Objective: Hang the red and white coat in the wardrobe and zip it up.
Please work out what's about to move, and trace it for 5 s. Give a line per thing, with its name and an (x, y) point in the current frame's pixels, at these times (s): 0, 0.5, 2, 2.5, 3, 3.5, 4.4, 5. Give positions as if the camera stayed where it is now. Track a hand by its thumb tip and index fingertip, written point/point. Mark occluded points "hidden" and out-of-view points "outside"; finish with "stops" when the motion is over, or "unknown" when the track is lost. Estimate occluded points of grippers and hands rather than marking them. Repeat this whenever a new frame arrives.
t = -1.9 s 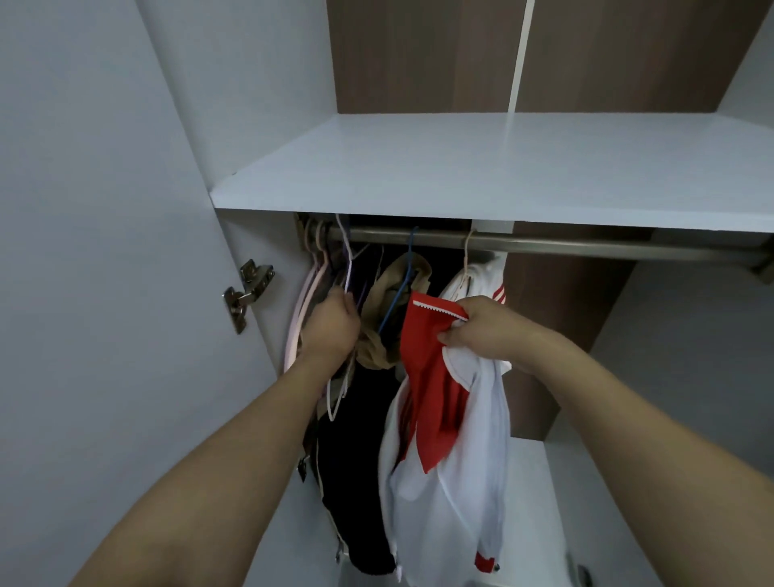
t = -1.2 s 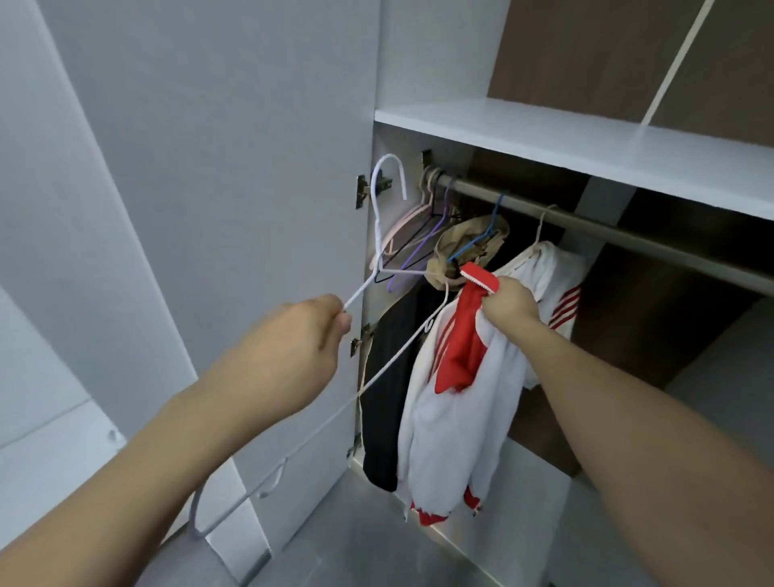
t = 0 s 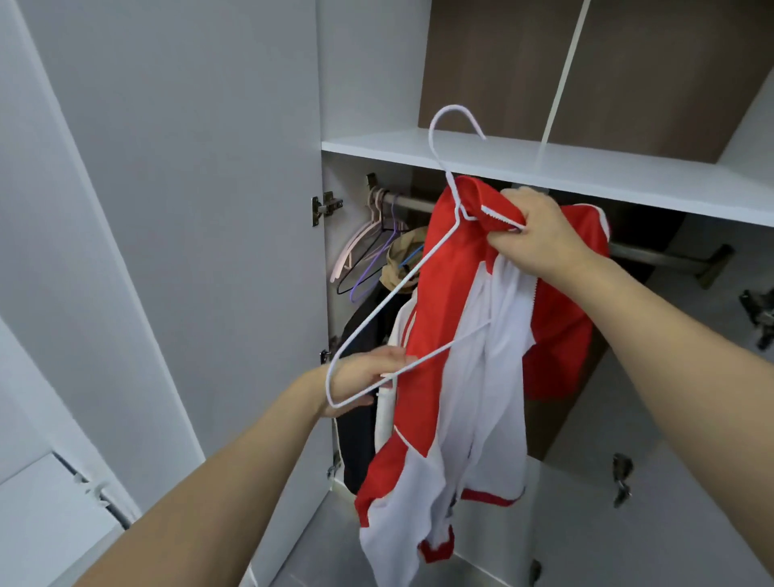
red and white coat: (472, 363) (503, 375) (480, 337) (471, 348) (460, 341) (447, 363) (443, 406) (437, 404)
white hanger: (450, 272) (510, 301) (507, 240) (498, 264) hidden hidden hidden hidden
left hand: (418, 369)/(421, 363) (365, 307)/(377, 306) (499, 242)/(492, 248) (493, 269)/(477, 254) (465, 389)/(473, 369) (449, 455)/(447, 458) (441, 447)/(444, 452) (434, 435)/(432, 448)
right hand: (498, 231)/(510, 234) (555, 270)/(565, 277) (523, 261)/(526, 273) (509, 307)/(511, 309) (479, 367)/(478, 365) (468, 410)/(467, 412) (457, 459)/(455, 458) (453, 447)/(453, 455)

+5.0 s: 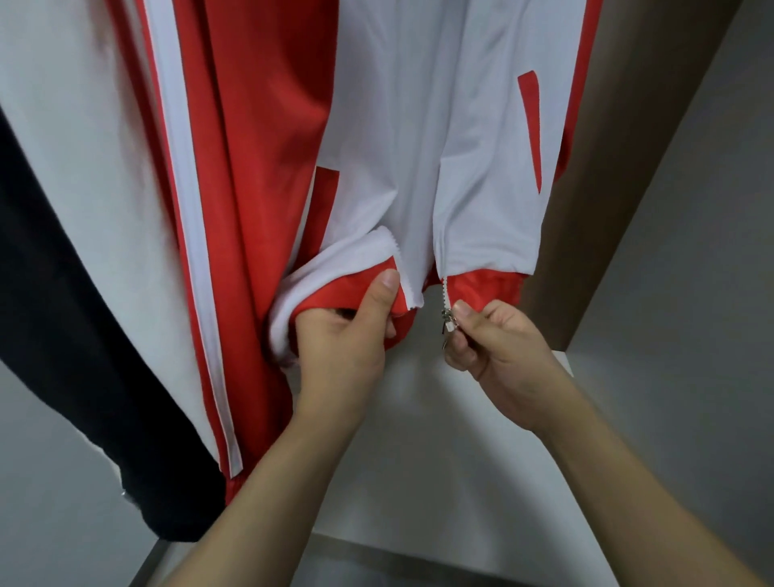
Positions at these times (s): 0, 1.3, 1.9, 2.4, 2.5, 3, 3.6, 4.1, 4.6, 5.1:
red and white coat: (375, 157) (381, 185) (381, 180) (378, 187) stops
left hand: (385, 272)/(388, 313) (413, 313)/(399, 354) (422, 382)/(391, 402) (424, 338)/(414, 348) (426, 329)/(417, 346) (429, 331)/(416, 332) (414, 328)/(408, 335) (428, 350)/(412, 342) (420, 334)/(409, 340) (416, 318)/(407, 334)
right hand: (452, 304)/(457, 328) (437, 316)/(451, 336) (439, 315)/(461, 333) (449, 313)/(472, 335) (453, 311)/(471, 337) (448, 313)/(453, 342) (444, 321)/(454, 355) (438, 324)/(451, 354) (444, 318)/(458, 356) (423, 339)/(436, 355)

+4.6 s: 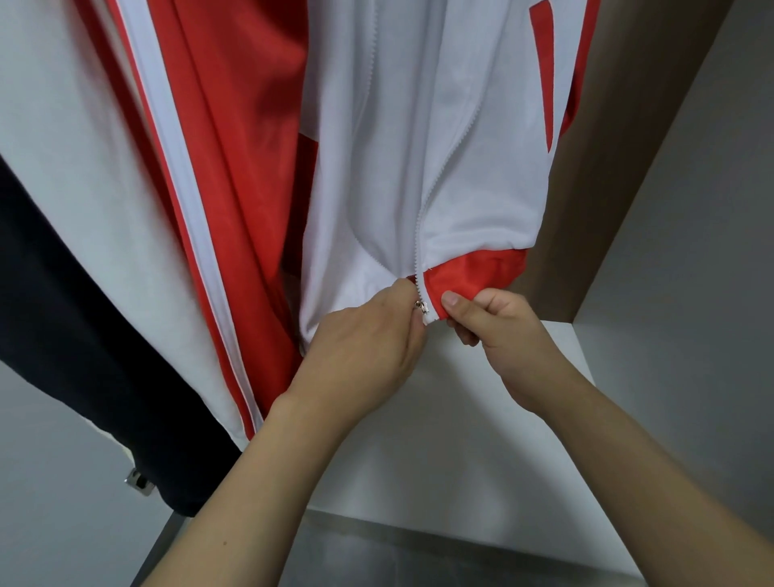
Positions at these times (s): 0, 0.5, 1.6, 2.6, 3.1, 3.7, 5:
red and white coat: (363, 157) (362, 154) outside outside outside hidden hidden
left hand: (418, 308)/(406, 315) (413, 292)/(404, 309) outside/(502, 20) unknown
right hand: (443, 290)/(460, 330) (421, 314)/(436, 330) (505, 208)/(521, 219) outside outside unknown

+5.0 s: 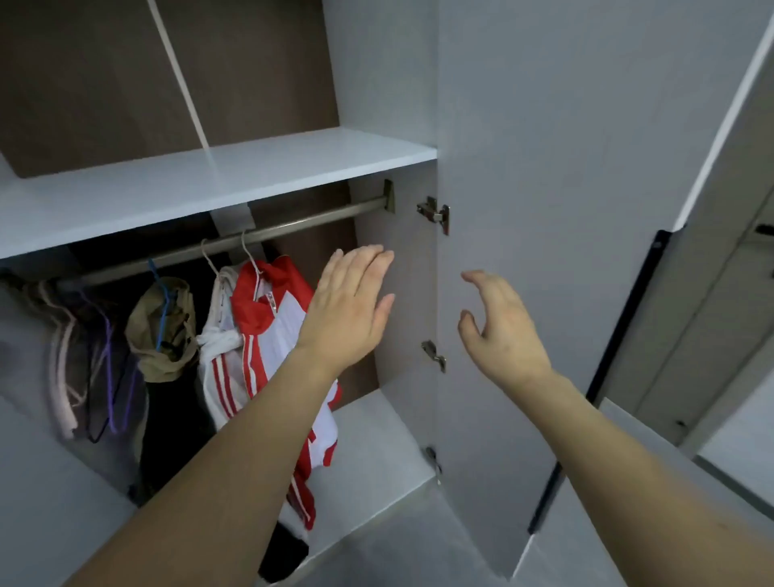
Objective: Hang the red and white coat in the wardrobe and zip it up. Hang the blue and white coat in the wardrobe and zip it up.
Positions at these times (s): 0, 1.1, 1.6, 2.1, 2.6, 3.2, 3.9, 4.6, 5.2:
navy blue and white coat: hidden outside outside outside outside outside outside (671, 525) (363, 518)
left hand: (386, 292)/(383, 254) outside outside outside outside outside outside (723, 425)/(676, 422) (267, 482)/(264, 461)
right hand: (467, 313)/(465, 274) outside unknown

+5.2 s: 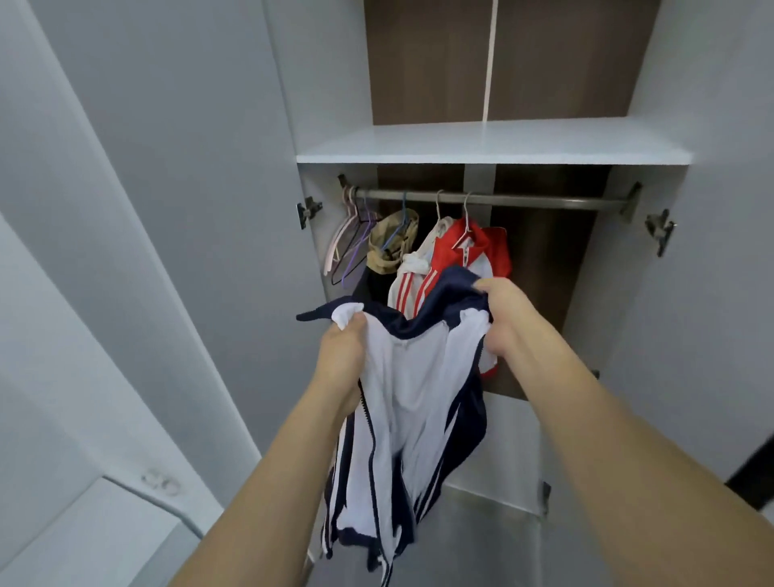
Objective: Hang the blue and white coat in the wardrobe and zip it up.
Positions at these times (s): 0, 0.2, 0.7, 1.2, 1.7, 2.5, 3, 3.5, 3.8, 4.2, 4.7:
navy blue and white coat: (411, 405) (415, 361) (442, 301) (431, 281) (431, 301) (405, 325) (348, 340) (377, 348) (380, 357) (362, 361) (354, 348)
purple hanger: (358, 248) (358, 248) (358, 248) (367, 232) (358, 229) (313, 265) (300, 273) (309, 229) (365, 259) (352, 240) (354, 235)
left hand: (362, 314)/(370, 309) (380, 302)/(384, 298) (362, 252)/(368, 256) (371, 244)/(369, 248) (346, 219)/(344, 234) (282, 245)/(274, 276) (275, 261)/(278, 293) (330, 358)/(325, 357) (263, 310)/(269, 321) (296, 228)/(312, 236) (318, 263)/(313, 270)
right hand: (467, 295)/(463, 295) (445, 273)/(441, 246) (453, 209)/(454, 208) (430, 212)/(436, 209) (439, 236)/(436, 229) (385, 222)/(390, 212) (335, 218)/(335, 205) (338, 176)/(347, 173) (398, 204)/(405, 194) (383, 229)/(393, 216) (386, 206)/(397, 200)

